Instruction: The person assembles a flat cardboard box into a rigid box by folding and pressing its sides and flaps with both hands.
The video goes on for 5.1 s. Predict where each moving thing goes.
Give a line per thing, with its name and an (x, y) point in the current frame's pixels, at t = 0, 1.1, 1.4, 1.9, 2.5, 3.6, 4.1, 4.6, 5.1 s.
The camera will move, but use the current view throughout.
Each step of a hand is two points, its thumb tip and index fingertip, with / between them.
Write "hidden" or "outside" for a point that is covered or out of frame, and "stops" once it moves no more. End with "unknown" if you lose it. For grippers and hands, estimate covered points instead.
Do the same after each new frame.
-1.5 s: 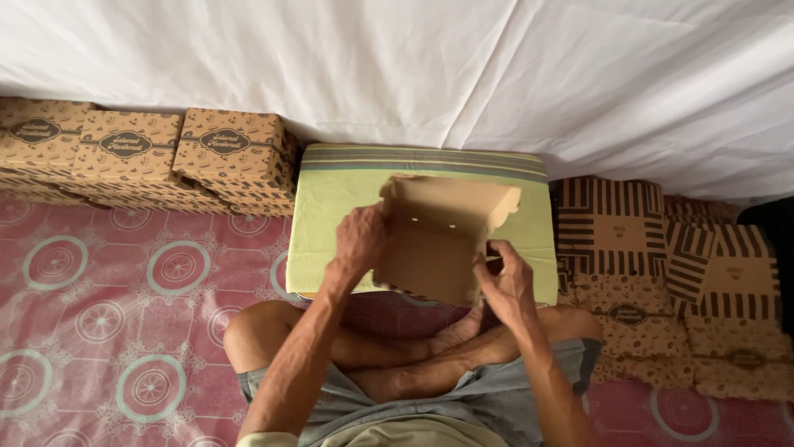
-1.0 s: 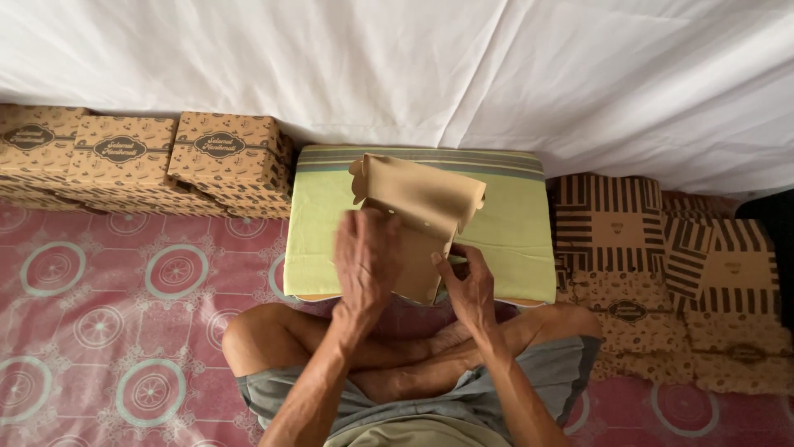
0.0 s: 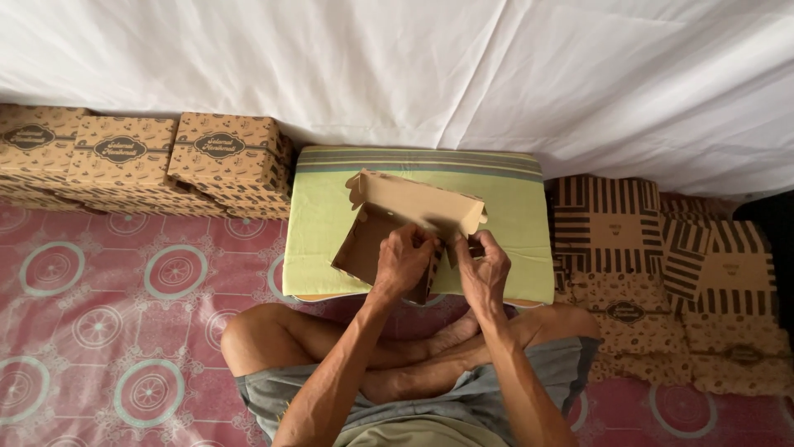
brown patterned cardboard box with hinged lid: (404, 233) (404, 234) (404, 234) (403, 235) (403, 233) (412, 222) (417, 224) (415, 226) (412, 228)
left hand: (438, 244)/(433, 247) (435, 250)/(432, 248) (438, 247)/(437, 244) (439, 244)/(436, 244) (437, 244)/(437, 240) (449, 265)/(447, 271) (451, 278)/(452, 274) (463, 277)/(450, 275) (449, 271)/(437, 270)
right hand: (459, 239)/(463, 246) (454, 246)/(455, 255) (454, 247)/(453, 249) (457, 245)/(455, 251) (454, 244)/(452, 246) (467, 216)/(464, 222) (470, 223)/(467, 228) (468, 232)/(466, 240) (456, 253)/(466, 244)

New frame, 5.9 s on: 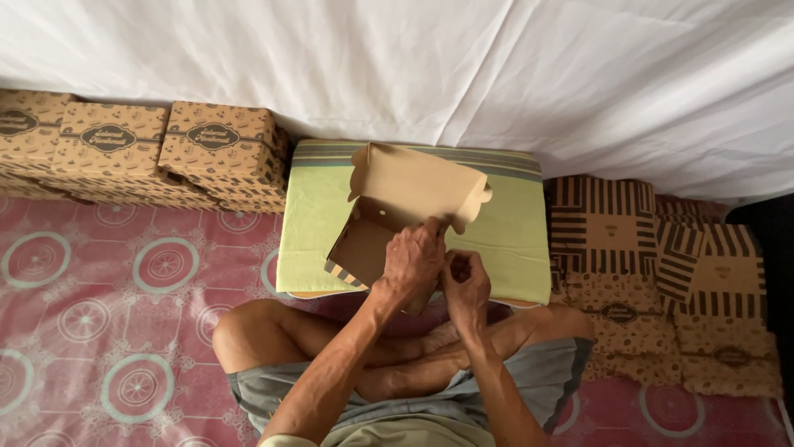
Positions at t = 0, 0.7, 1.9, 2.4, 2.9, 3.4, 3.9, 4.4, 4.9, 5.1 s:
brown patterned cardboard box with hinged lid: (403, 225) (396, 246) (397, 250) stops
left hand: (443, 239)/(439, 235) (436, 256)/(431, 255) (433, 258)/(431, 255) (433, 260)/(432, 256) (435, 254)/(433, 254) (433, 256)/(430, 258) stops

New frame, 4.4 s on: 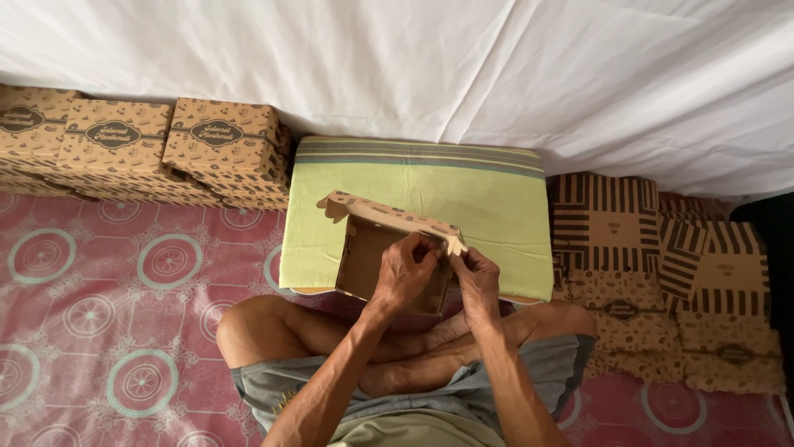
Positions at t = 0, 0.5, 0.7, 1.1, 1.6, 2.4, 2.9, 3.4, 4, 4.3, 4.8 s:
brown patterned cardboard box with hinged lid: (396, 251) (394, 250) (396, 249) (398, 246) (395, 245) (398, 240) (398, 248) (400, 244) (403, 241) stops
left hand: (439, 254)/(436, 253) (434, 254)/(431, 254) (438, 256)/(434, 257) (440, 249)/(436, 248) (439, 253)/(434, 255) (436, 241)/(436, 247) (353, 256)/(337, 280) (351, 243)/(349, 258) (354, 232)/(349, 261) (360, 231)/(333, 217) (378, 244)/(350, 204)
right hand: (452, 252)/(449, 260) (445, 252)/(447, 260) (452, 252)/(450, 256) (453, 252)/(452, 261) (452, 250)/(448, 255) (437, 246)/(447, 252) (437, 240)/(448, 256) (444, 237)/(455, 253) (445, 234)/(456, 250) (443, 231)/(458, 222) (445, 238)/(447, 219)

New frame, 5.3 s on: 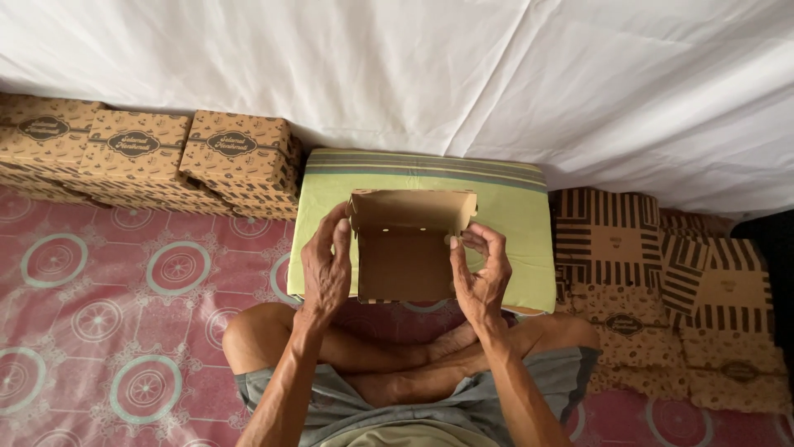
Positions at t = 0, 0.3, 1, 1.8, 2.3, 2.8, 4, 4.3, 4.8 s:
brown patterned cardboard box with hinged lid: (408, 245) (411, 245) (422, 239) (425, 239) (429, 243) stops
left hand: (340, 220)/(349, 198) (359, 222)/(362, 200) (368, 237)/(362, 220) (362, 232)/(366, 229) (377, 239)/(382, 239) (382, 239)/(384, 238) (384, 237)/(383, 236) (385, 240)/(383, 240) (378, 241)/(382, 237)
right hand: (451, 239)/(469, 226) (464, 228)/(465, 226) (439, 243)/(444, 226) (387, 230)/(387, 228) (393, 240)/(395, 239) (395, 234)/(395, 229) (396, 238)/(399, 241) stops

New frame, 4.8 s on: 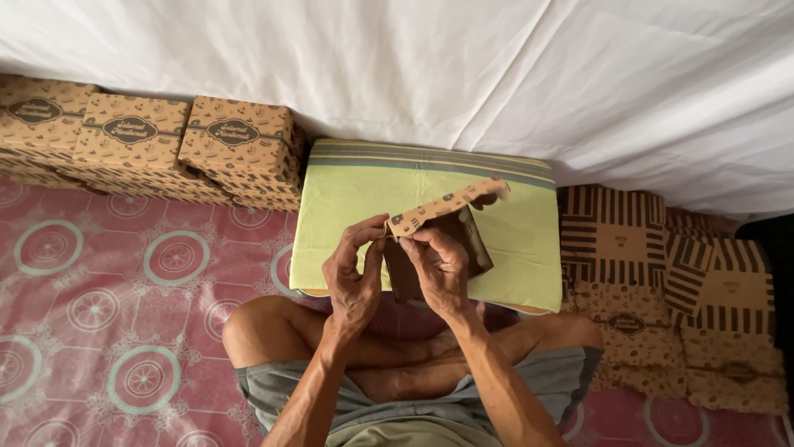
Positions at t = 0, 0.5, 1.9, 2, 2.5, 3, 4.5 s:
left hand: (382, 238)/(386, 235) (391, 241)/(391, 243) (391, 235)/(390, 242) (391, 237)/(391, 243) (385, 234)/(386, 241) (390, 228)/(385, 211) (389, 230)/(389, 231)
right hand: (398, 241)/(402, 244) (401, 245)/(403, 251) (401, 226)/(399, 236) (403, 228)/(397, 235) (405, 229)/(396, 229) (402, 229)/(401, 237) (405, 224)/(397, 225)

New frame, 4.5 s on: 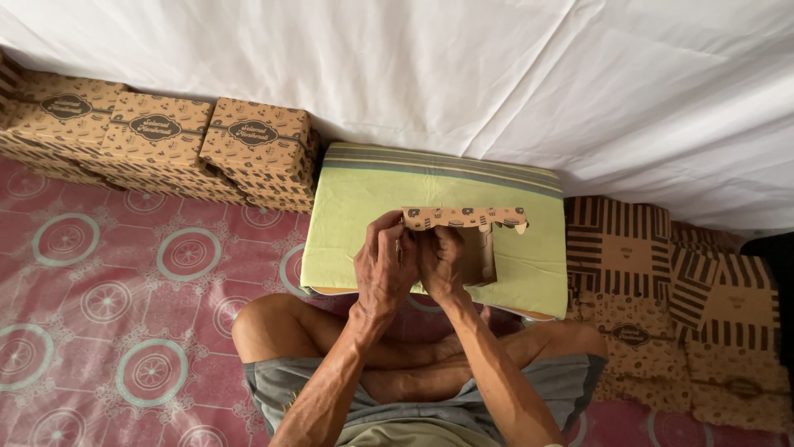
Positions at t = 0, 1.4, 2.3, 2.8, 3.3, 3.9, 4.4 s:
brown patterned cardboard box with hinged lid: (452, 246) (443, 252) (431, 250) (429, 243) stops
left hand: (404, 231)/(404, 232) (386, 216)/(391, 211) (488, 288)/(474, 268) (484, 264)/(478, 265) (482, 259)/(475, 262) (481, 259)/(474, 263) (475, 267)/(471, 269)
right hand: (418, 226)/(409, 226) (493, 246)/(532, 222) (500, 254)/(515, 257) (496, 264)/(497, 261) (501, 263)/(494, 261) (492, 261)/(490, 259) (489, 266)/(487, 264)

